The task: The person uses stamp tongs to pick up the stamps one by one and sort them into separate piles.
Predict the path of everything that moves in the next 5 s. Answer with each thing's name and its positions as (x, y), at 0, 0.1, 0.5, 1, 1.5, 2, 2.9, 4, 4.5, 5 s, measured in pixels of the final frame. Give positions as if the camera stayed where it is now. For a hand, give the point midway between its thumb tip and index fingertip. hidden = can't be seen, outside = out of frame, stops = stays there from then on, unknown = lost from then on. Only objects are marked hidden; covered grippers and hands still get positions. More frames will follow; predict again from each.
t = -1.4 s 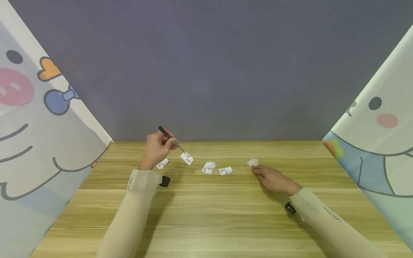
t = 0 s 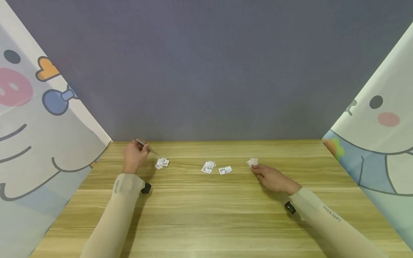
metal stamp tongs: (147, 147) (149, 146) (170, 149) (189, 153) (193, 155) (194, 155) (194, 152) (193, 151) (194, 151) (197, 151)
left hand: (143, 145) (147, 145) (170, 150) (189, 155) (194, 156) (195, 156) (195, 152) stops

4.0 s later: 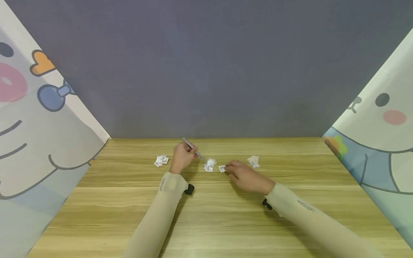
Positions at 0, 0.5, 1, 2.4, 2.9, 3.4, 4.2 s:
metal stamp tongs: (194, 149) (195, 149) (197, 149) (198, 149) (199, 149) (195, 142) (165, 142)
white printed stamp: hidden hidden hidden hidden (212, 162) (208, 157) (186, 163)
left hand: (195, 150) (196, 149) (198, 149) (200, 150) (200, 150) (196, 143) (165, 142)
right hand: (226, 174) (210, 178) (211, 179) unknown

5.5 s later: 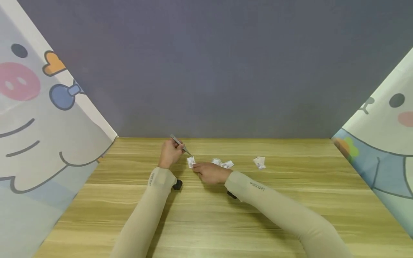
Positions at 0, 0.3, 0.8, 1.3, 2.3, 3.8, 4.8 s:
metal stamp tongs: (181, 145) (181, 144) (182, 146) (170, 142) (153, 144) (202, 147) (204, 147)
white printed stamp: (191, 163) (191, 163) (191, 161) (181, 154) (167, 158) hidden hidden
left hand: (181, 146) (181, 146) (182, 148) (168, 141) (150, 142) (203, 148) (205, 148)
right hand: (192, 174) (193, 173) (193, 173) (205, 168) (224, 171) (216, 177) (215, 176)

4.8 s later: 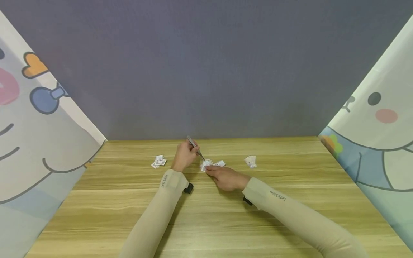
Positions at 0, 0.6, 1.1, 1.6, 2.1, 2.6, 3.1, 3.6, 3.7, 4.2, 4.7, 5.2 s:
metal stamp tongs: (196, 148) (197, 148) (198, 147) (197, 150) (188, 145) (163, 143) (149, 148) (144, 148) (144, 146) (161, 145) (187, 149) (192, 151)
white printed stamp: hidden hidden hidden (204, 167) (198, 161) (176, 158) (161, 161) (159, 160) (159, 160) hidden hidden hidden
left hand: (196, 149) (199, 149) (199, 148) (198, 150) (187, 144) (162, 142) (146, 146) (141, 148) (141, 146) (160, 144) (186, 149) (191, 150)

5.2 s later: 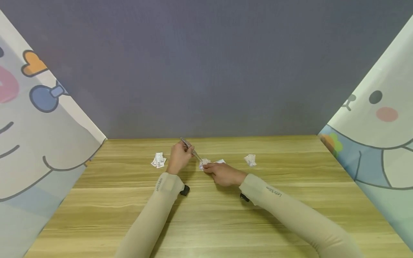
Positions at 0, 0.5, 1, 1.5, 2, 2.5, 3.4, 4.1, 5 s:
metal stamp tongs: (192, 150) (192, 148) (195, 151) (190, 145) (201, 141) (221, 141) (230, 145) (197, 142) (190, 144)
beige and purple stamp: hidden hidden (205, 164) (202, 161) (213, 155) (231, 156) (238, 161) (244, 160) (247, 159)
left hand: (191, 148) (192, 148) (194, 150) (190, 144) (201, 141) (222, 140) (230, 142) (197, 140) (190, 143)
right hand: (206, 173) (205, 173) (206, 173) (213, 168) (230, 164) (241, 165) (245, 169) (246, 169) (251, 167)

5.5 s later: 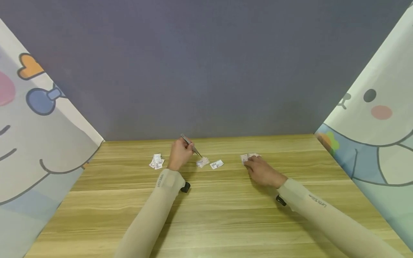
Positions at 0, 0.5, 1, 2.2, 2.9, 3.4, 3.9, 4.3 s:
metal stamp tongs: (192, 147) (191, 147) (186, 146) (191, 150) (196, 142) (215, 144) (232, 143) (239, 147)
beige and purple stamp: (203, 162) (203, 162) (203, 162) (203, 162) (207, 156) (224, 158) (244, 157) (244, 159)
left hand: (191, 144) (190, 145) (186, 144) (191, 149) (197, 141) (215, 143) (233, 141) (240, 143)
right hand: (247, 167) (214, 170) (199, 173) (203, 174) (217, 170) (231, 171) (249, 166) (250, 167)

